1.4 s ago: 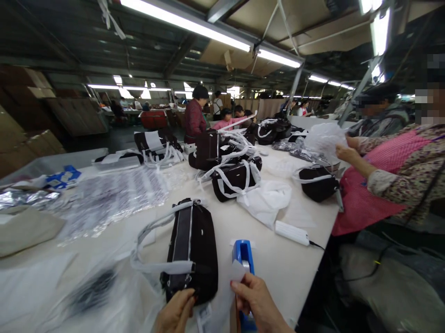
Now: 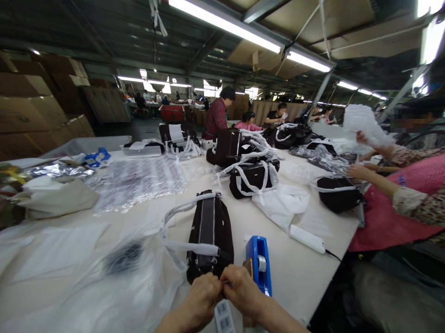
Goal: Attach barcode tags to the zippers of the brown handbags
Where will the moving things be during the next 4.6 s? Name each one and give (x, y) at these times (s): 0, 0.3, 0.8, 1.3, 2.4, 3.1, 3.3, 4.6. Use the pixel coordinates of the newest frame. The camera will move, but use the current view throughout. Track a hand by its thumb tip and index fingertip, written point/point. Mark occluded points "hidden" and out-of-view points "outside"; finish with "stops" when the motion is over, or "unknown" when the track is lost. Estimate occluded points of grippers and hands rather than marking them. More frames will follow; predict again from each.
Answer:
white barcode tag: (225, 318) (224, 313) (223, 306) (224, 303) (224, 304) (224, 306) stops
left hand: (219, 294)/(220, 297) (216, 288)/(216, 293) (217, 279)/(218, 286) (219, 273)/(222, 280) (225, 282)/(225, 287) (223, 282)/(224, 289) (223, 282)/(223, 290) (222, 291)/(221, 301)
right hand: (228, 284)/(220, 284) (222, 278)/(215, 278) (225, 263)/(221, 264) (227, 257)/(222, 253) (236, 267)/(232, 265) (231, 273)/(226, 273) (230, 285)/(226, 278) unknown

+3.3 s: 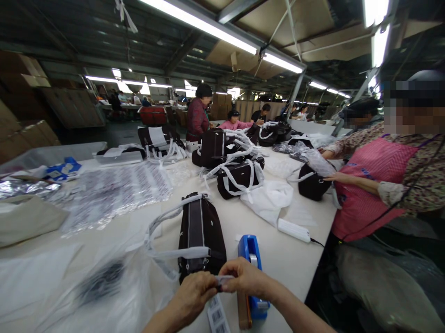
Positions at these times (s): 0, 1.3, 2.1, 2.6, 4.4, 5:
dark brown handbag with wrapped handles: (202, 237) (201, 241) (206, 250) (204, 245) (206, 248) (208, 243)
white barcode tag: (217, 316) (215, 318) (224, 328) (217, 320) (218, 323) (222, 330)
white wrapping paper strip: (223, 279) (217, 278) (223, 306) (218, 283) (215, 283) (222, 281)
left hand: (215, 289)/(215, 297) (213, 299)/(213, 311) (217, 314)/(216, 321) (217, 300)/(217, 312) (216, 300)/(220, 307) (215, 295)/(217, 302)

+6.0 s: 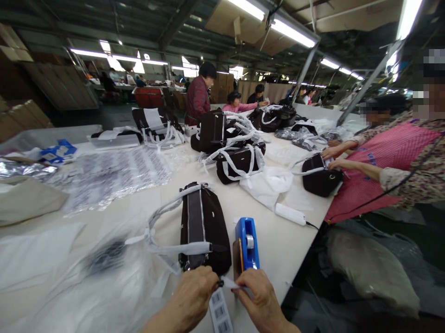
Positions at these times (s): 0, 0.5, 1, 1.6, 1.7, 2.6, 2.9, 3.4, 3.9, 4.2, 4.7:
dark brown handbag with wrapped handles: (204, 229) (203, 230) (203, 229) (203, 229) (203, 229) (202, 229) (201, 230) (200, 231) (200, 230) (200, 231) (196, 233)
white barcode tag: (220, 313) (219, 312) (219, 316) (219, 314) (219, 313) (217, 316) (216, 316) (214, 320) (209, 322) (206, 323) (200, 321)
white wrapping paper strip: (229, 283) (228, 284) (229, 289) (239, 299) (239, 299) (220, 288) (219, 289) (207, 296) (206, 295) (209, 289) (201, 287)
left hand: (215, 282)/(214, 292) (215, 276)/(215, 287) (215, 283)/(216, 294) (215, 281)/(215, 291) (216, 283)/(215, 292) (216, 288)/(218, 291) (210, 292)/(219, 285) (196, 269)/(194, 290) (206, 267)/(199, 286) (209, 268)/(202, 288) (192, 276)/(199, 290)
right hand: (237, 287)/(237, 291) (236, 288)/(233, 292) (232, 289)/(233, 298) (234, 296)/(234, 300) (233, 295)/(234, 299) (222, 290)/(221, 296) (220, 292)/(220, 301) (212, 304)/(212, 313) unknown

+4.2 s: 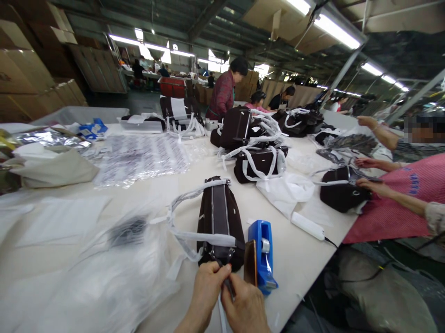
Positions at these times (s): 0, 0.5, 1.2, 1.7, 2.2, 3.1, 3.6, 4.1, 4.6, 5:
white barcode tag: (222, 317) (218, 314) (221, 319) (221, 315) (222, 313) (222, 313) (223, 312) (224, 311) (222, 310) (220, 303)
white wrapping paper strip: (227, 284) (219, 281) (218, 278) (216, 283) (219, 285) (218, 287) (218, 283) (221, 281) (220, 282) (213, 287)
left hand: (229, 264)/(220, 282) (213, 268)/(216, 282) (218, 274)/(219, 276) (213, 267)/(216, 274) (219, 274)/(220, 280) (221, 272)/(219, 281) (221, 272)/(219, 281) (221, 273)/(219, 282) (219, 273)/(216, 283) (217, 269)/(213, 283)
right hand: (227, 284)/(224, 282) (220, 272)/(218, 285) (216, 268)/(218, 274) (217, 266)/(217, 275) (218, 267)/(219, 275) (220, 267)/(226, 278) (220, 270)/(225, 279) (224, 273)/(226, 279) (230, 267)/(225, 265) (215, 274)/(218, 275)

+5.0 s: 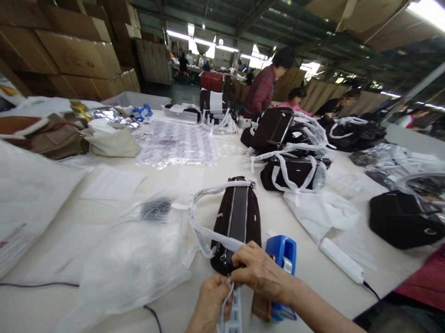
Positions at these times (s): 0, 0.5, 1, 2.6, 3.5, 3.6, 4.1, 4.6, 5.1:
white barcode tag: (234, 314) (237, 307) (239, 316) (239, 326) (233, 319) (232, 321) (234, 322) (236, 318) (233, 322)
white wrapping paper strip: (228, 292) (230, 283) (232, 283) (232, 282) (231, 282) (231, 283) (231, 283) (230, 279) (233, 282)
left hand: (236, 277)/(228, 288) (231, 281)/(232, 293) (231, 280)/(229, 293) (233, 282)/(231, 292) (231, 280)/(234, 291) (231, 280)/(233, 292) (230, 282)/(236, 292) (228, 285)/(230, 279) (230, 281)/(235, 286)
right hand: (233, 280)/(235, 282) (234, 279)/(235, 280) (292, 283)/(289, 279) (285, 331)/outside (234, 278)/(242, 287) (233, 279)/(241, 288) (234, 277)/(240, 288) (232, 274)/(239, 286) (236, 281)/(241, 287)

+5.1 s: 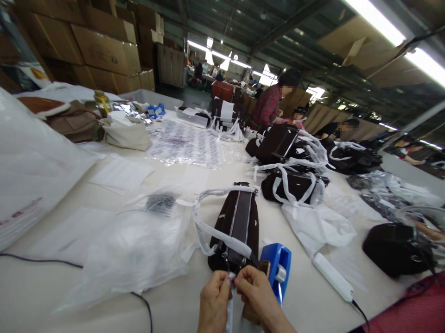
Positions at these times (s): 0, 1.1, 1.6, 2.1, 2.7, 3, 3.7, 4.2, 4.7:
white barcode tag: (229, 315) (231, 316) (233, 317) (230, 319) (230, 325) (234, 327) (230, 324) (231, 320) (227, 319)
white wrapping paper strip: (232, 278) (230, 277) (230, 278) (232, 278) (227, 295) (228, 299) (231, 297) (231, 287) (226, 301)
left hand: (229, 277)/(233, 283) (230, 275)/(233, 285) (228, 279)/(230, 276) (231, 278)/(234, 282) (232, 284)/(233, 283) (236, 287)/(236, 288) (234, 280)/(233, 284) (233, 278)/(233, 282) (232, 279)/(231, 292)
right hand: (235, 278)/(239, 284) (231, 270)/(237, 283) (231, 273)/(236, 285) (233, 276)/(238, 284) (242, 278)/(242, 281) (237, 278)/(243, 283) (237, 277)/(241, 286) (235, 278)/(225, 275) (238, 275)/(233, 285)

